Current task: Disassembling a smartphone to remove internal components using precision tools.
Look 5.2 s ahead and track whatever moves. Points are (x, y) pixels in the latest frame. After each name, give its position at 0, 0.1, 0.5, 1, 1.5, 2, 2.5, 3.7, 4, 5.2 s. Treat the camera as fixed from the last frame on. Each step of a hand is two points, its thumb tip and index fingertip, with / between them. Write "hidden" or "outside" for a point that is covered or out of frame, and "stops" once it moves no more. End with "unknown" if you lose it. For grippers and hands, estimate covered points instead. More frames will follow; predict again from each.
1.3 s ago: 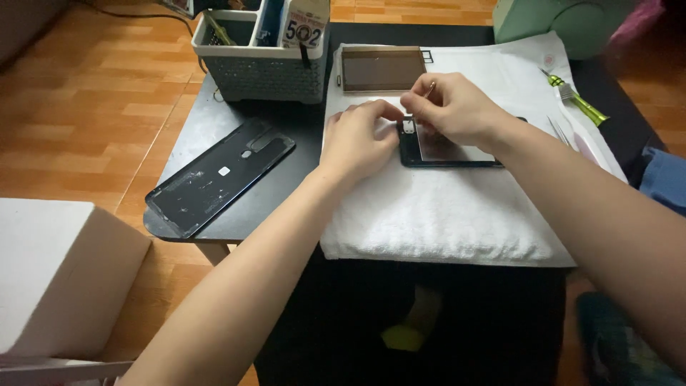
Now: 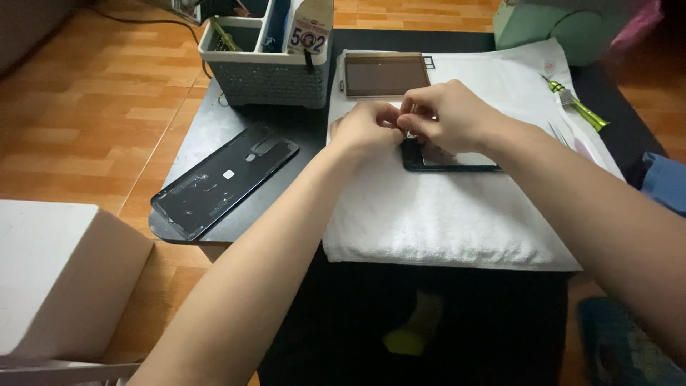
left hand: (395, 136)/(406, 121) (399, 136)/(405, 120) (392, 136)/(405, 117) (390, 133)/(403, 118) (381, 136)/(400, 118) (383, 137)/(409, 129) (407, 129)/(413, 120) (407, 127)/(411, 126) (389, 131)/(405, 118) (343, 104)/(348, 92)
right hand: (402, 121)/(404, 129) (404, 122)/(407, 128) (404, 117)/(406, 122) (404, 119)/(406, 126) (396, 113)/(422, 138) (392, 94)/(430, 135) (400, 116)/(407, 112) (408, 112)/(419, 121) (398, 114)/(424, 137) (441, 110)/(452, 146)

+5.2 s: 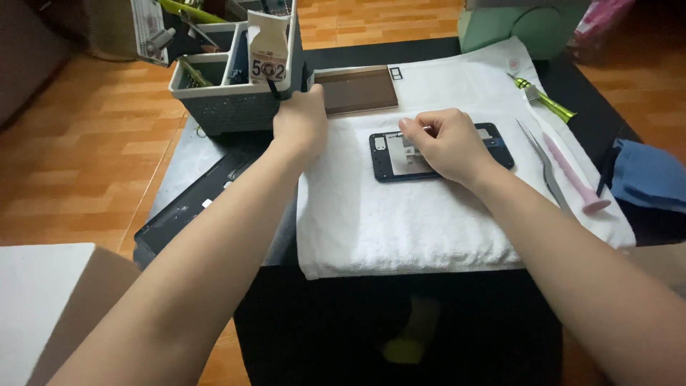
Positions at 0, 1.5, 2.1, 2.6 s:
thin silver precision screwdriver: hidden (410, 113) (393, 121) (393, 124)
left hand: (312, 123)/(316, 111) (367, 136)/(369, 133) (376, 138)/(364, 125) (374, 141)/(359, 134)
right hand: (403, 120)/(418, 153) (398, 121)/(415, 98) (381, 110)/(390, 120) (384, 121)/(385, 127)

